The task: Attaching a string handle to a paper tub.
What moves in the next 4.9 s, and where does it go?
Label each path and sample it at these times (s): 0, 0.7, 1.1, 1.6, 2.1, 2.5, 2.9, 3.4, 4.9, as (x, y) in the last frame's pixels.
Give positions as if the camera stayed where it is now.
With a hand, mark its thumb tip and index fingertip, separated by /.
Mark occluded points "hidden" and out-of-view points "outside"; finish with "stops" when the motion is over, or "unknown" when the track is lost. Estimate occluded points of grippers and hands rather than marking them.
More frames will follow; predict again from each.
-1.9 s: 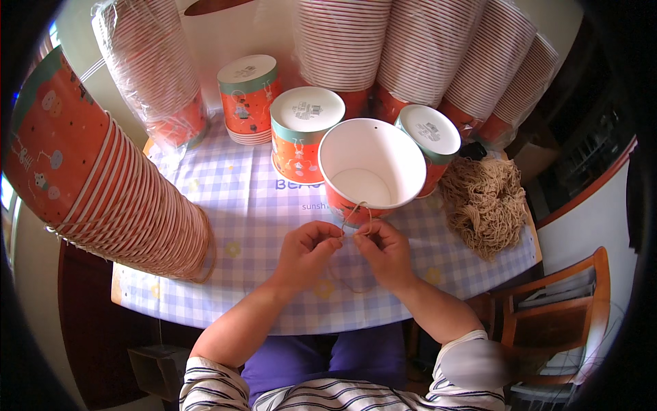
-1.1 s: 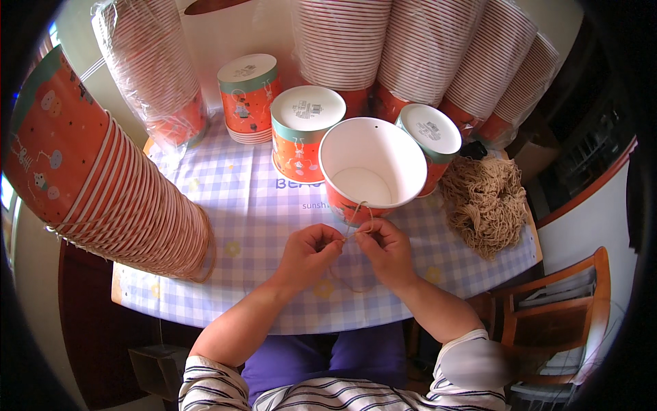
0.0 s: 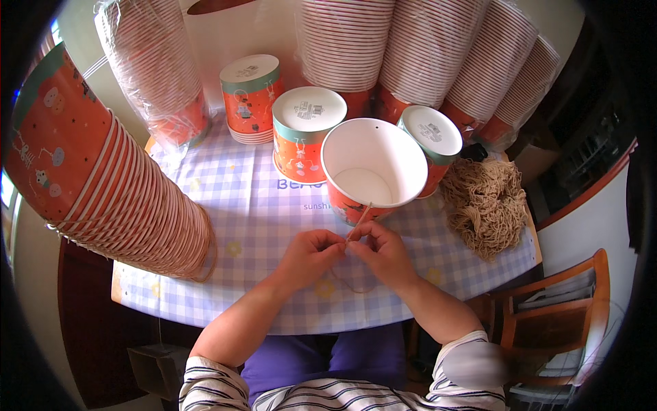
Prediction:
piece of tan string: (350, 237) (350, 237) (359, 236) (364, 238) (367, 239) (367, 239) (367, 240) (367, 240) (369, 222)
left hand: (343, 246)/(346, 248) (343, 250)/(344, 255) (347, 273)/(347, 276) (352, 295)/(349, 295) (355, 296)/(351, 296) (355, 296)/(351, 297) (354, 298)/(350, 299) (355, 303)/(348, 303) (342, 291)/(346, 291)
right hand: (352, 245)/(351, 237) (348, 246)/(349, 244) (360, 233)/(361, 232) (368, 216)/(359, 216) (373, 218)/(367, 218) (371, 217)/(363, 220) (372, 212)/(360, 220) (374, 209)/(362, 217) (330, 298)/(329, 254)

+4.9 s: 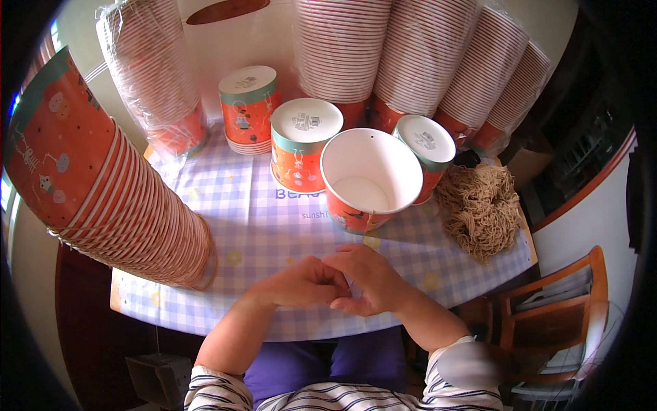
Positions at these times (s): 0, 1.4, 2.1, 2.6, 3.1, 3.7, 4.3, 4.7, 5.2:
piece of tan string: (366, 229) (362, 220) (348, 270) (349, 271) (349, 271) (349, 267) (404, 220) (375, 249) (365, 254)
left hand: (342, 296)/(345, 296) (353, 222)/(358, 208) (362, 227)/(366, 217) (364, 230)/(381, 211) (362, 231)/(379, 211) (359, 228)/(373, 210) (318, 262)/(320, 253) (302, 238)/(300, 236) (308, 231)/(303, 229)
right hand: (330, 304)/(328, 261) (363, 227)/(362, 222) (366, 232)/(363, 228) (363, 233)/(361, 228) (363, 234)/(360, 227) (363, 233)/(360, 227) (414, 204)/(411, 213) (333, 282)/(334, 277) (315, 299)/(314, 293)

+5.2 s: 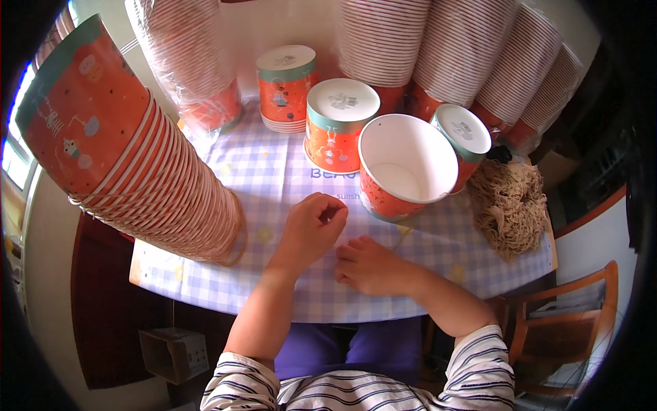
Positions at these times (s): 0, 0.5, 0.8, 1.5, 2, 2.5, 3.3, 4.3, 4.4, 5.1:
open orange paper tub: (406, 167) (406, 167) (406, 167) (406, 167) (406, 167) (406, 167) (406, 167) (406, 167) (406, 167) (412, 196)
piece of tan string: (398, 239) (357, 244) (363, 244) (360, 246) (360, 249) (360, 248) (360, 243) (420, 210) (420, 210) (455, 238)
left hand: (344, 211)/(339, 209) (349, 243)/(351, 240) (362, 254)/(362, 249) (356, 251)/(355, 254) (356, 254)/(353, 253) (355, 251)/(356, 252) (357, 246)/(356, 247) (363, 248)/(362, 243) (359, 240)/(359, 236) (351, 208)/(351, 198)
right hand: (344, 282)/(344, 276) (364, 255)/(366, 249) (366, 243)/(367, 239) (363, 247)/(352, 232) (364, 252)/(363, 245) (367, 249)/(368, 241) (367, 245)/(368, 238) (372, 247)/(377, 241) (372, 236)/(377, 230) (463, 250)/(464, 242)

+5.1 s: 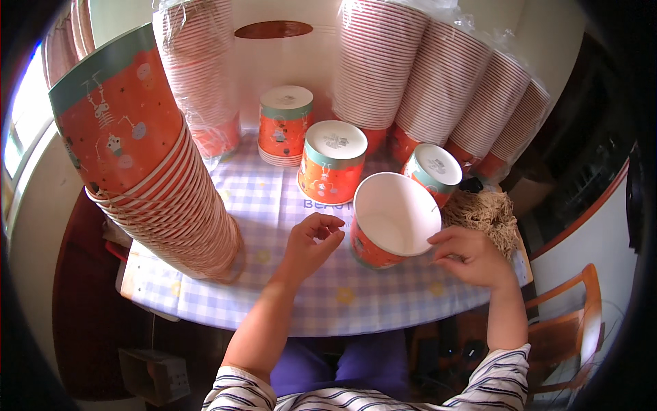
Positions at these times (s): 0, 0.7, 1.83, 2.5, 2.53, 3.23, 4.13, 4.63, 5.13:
open orange paper tub: (393, 221) (391, 221) (393, 220) (388, 220) (387, 220) (386, 209) (391, 210) stops
piece of tan string: (431, 253) (367, 217) (358, 215) (350, 221) (350, 221) (361, 251) (371, 245) (376, 253) (373, 247)
left hand: (340, 233)/(340, 224) (356, 228)/(354, 217) (354, 225)/(353, 215) (337, 225)/(338, 225) (337, 225)/(338, 225) (348, 270)/(351, 270) (355, 259)/(363, 248) (368, 263)/(372, 254) (359, 249)/(358, 244)
right hand: (439, 263)/(439, 255) (376, 218)/(377, 216) (365, 218)/(365, 217) (369, 223)/(364, 204) (367, 226)/(362, 206) (390, 242)/(379, 228) (368, 272)/(367, 265) (385, 256)/(385, 253) (406, 258)/(407, 242)

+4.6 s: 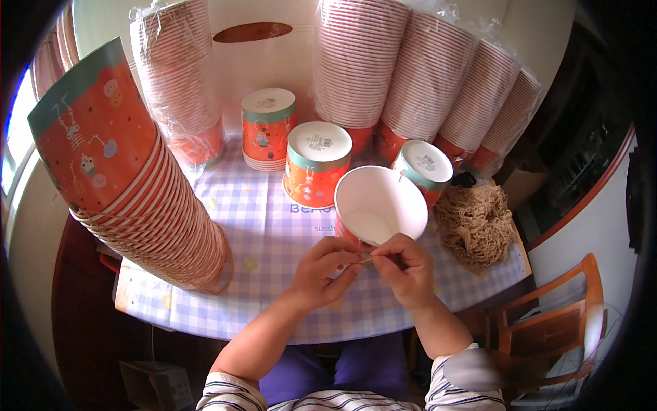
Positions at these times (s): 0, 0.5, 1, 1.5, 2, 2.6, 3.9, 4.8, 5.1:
open orange paper tub: (380, 214) (381, 215) (378, 223) (376, 225) (372, 226) (377, 226) (371, 213) stops
piece of tan string: (364, 258) (361, 251) (370, 247) (354, 244) (355, 245) (358, 235) (358, 221) stops
left hand: (357, 268)/(360, 258) (346, 254)/(345, 248) (338, 246)/(343, 242) (349, 262)/(358, 255) (346, 255)/(354, 257) (345, 253)/(353, 255) (339, 252)/(338, 245) (335, 245)/(332, 239) (336, 246)/(332, 239)
right hand: (374, 260)/(374, 257) (396, 262)/(396, 245) (381, 238)/(374, 229) (340, 254)/(334, 247) (368, 237)/(365, 227) (368, 256)/(365, 248) (365, 258)/(366, 256) (358, 263)/(363, 249) (354, 254)/(355, 246)

